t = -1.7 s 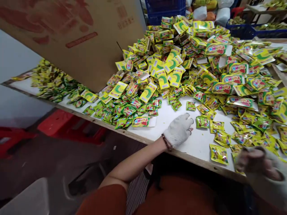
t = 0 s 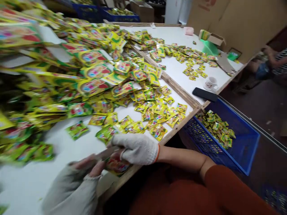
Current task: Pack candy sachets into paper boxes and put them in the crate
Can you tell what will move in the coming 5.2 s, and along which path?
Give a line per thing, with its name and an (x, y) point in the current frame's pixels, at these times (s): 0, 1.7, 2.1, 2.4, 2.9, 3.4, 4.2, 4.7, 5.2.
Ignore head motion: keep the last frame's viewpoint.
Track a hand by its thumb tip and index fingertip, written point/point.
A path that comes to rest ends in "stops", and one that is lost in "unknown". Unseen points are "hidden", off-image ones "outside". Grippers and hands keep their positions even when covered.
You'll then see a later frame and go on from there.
yellow-green candy box: (116, 161) (112, 170) hidden hidden hidden hidden hidden hidden hidden
yellow-green candy box: outside outside outside outside outside (37, 140) outside stops
small bunch of green and yellow candy sachets: (107, 133) (107, 133) (107, 133) (107, 133) (107, 133) (107, 133) (109, 121) (101, 126) (98, 121)
left hand: (100, 161)/(99, 153) (103, 174)/(106, 165) (101, 141)/(96, 139) (95, 126)/(82, 125) outside (46, 147)/(43, 145) (102, 124)/(102, 122) (78, 124)/(92, 130) (91, 125)/(99, 120)
right hand: (113, 156)/(109, 153) (125, 157)/(114, 157) unknown

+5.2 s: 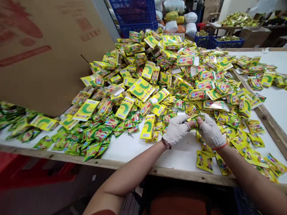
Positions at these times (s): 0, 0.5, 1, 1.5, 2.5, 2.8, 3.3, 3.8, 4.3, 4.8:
yellow-green candy box: (148, 127) (158, 135) (169, 144) (170, 139) (174, 142) (179, 144) (177, 140) (178, 158) (177, 160) (177, 160)
small bunch of green and yellow candy sachets: (196, 121) (190, 125) (184, 134) (182, 134) (187, 138) (188, 141) (184, 139) hidden hidden hidden
small bunch of yellow candy sachets: hidden hidden hidden hidden hidden hidden hidden hidden (197, 122) (186, 134)
left hand: (195, 122)/(195, 120) (168, 121)/(161, 117) (171, 144)/(172, 142) (169, 144)/(168, 133) (173, 147)/(175, 133) (176, 148)/(179, 134) (173, 145)/(177, 131) (179, 163)/(182, 148) (156, 134)/(158, 130) (166, 131)/(166, 132)
right hand: (197, 117)/(194, 116) (188, 128)/(191, 122) (183, 138)/(186, 134) (183, 134)/(187, 135) (187, 137)/(191, 138) (188, 140)/(191, 141) (186, 141)/(185, 143) (194, 130)/(196, 134) (195, 124)/(198, 120) (189, 134)/(190, 135)

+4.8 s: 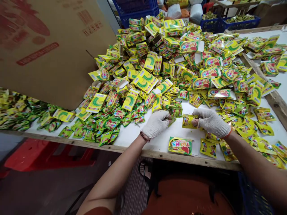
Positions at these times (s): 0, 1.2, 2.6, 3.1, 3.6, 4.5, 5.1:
yellow-green candy box: (157, 104) hidden (185, 122) (187, 122) (184, 121) (164, 144) (164, 144)
small bunch of yellow candy sachets: hidden hidden hidden hidden hidden (203, 126) (196, 122)
right hand: (192, 121)/(193, 123) (187, 121)/(188, 121) (193, 120)/(195, 122) (193, 119)/(198, 125) (191, 125)/(185, 123) (206, 127)/(207, 124) (198, 122)/(203, 124)

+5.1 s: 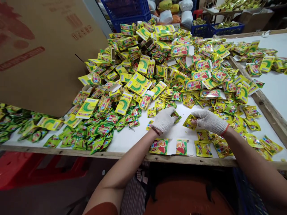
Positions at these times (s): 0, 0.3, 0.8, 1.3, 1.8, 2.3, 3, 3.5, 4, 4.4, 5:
yellow-green candy box: (146, 102) (146, 102) (146, 102) (146, 102) (146, 102) (148, 100) (178, 119) (179, 119) (180, 117) (175, 117) (174, 124)
small bunch of yellow candy sachets: (190, 122) (187, 114) (186, 112) (184, 112) (185, 115) (185, 113) (192, 115) (189, 115) (189, 114) hidden hidden
left hand: (176, 117)/(175, 116) (179, 111)/(175, 115) (177, 113)/(175, 111) (182, 115)/(177, 110) (183, 114)/(177, 114) (151, 106)/(144, 102) (176, 124)/(176, 113) (176, 124)/(176, 113) (176, 124)/(177, 111) (173, 123)/(174, 109) (171, 127)/(173, 113)
right hand: (192, 122)/(196, 123) (187, 115)/(191, 117) (188, 109)/(193, 113) (188, 108)/(193, 114) (182, 114)/(182, 113) (184, 112)/(183, 111) (187, 114)/(187, 116) (188, 116)/(190, 118) (187, 120)/(189, 121) (191, 118)/(182, 120) (184, 138)/(173, 129)

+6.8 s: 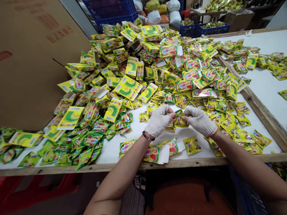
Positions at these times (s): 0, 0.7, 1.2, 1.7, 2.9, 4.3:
yellow-green candy box: (148, 93) (148, 93) (150, 90) (162, 108) (177, 123) (125, 152)
small bunch of yellow candy sachets: (180, 121) (182, 120) (183, 117) (189, 110) (185, 121) hidden
left hand: (175, 114)/(173, 115) (180, 118)/(177, 114) (161, 97)/(160, 96) (158, 112)/(161, 107) (174, 128)/(175, 115) unknown
right hand: (183, 118)/(188, 120) (183, 116)/(189, 119) (182, 116)/(182, 115) (186, 105)/(190, 105) (185, 119)/(188, 122) (186, 107)/(185, 109)

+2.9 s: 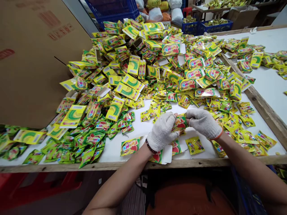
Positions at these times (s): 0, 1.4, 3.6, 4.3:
yellow-green candy box: (174, 148) (174, 148) (177, 148) (151, 149)
yellow-green candy box: (155, 156) (155, 156) (155, 156) (134, 153)
yellow-green candy box: (179, 123) (128, 153) hidden hidden
right hand: (187, 119)/(191, 123) (188, 107)/(187, 109) (182, 155)/(169, 146) (150, 144)/(143, 137)

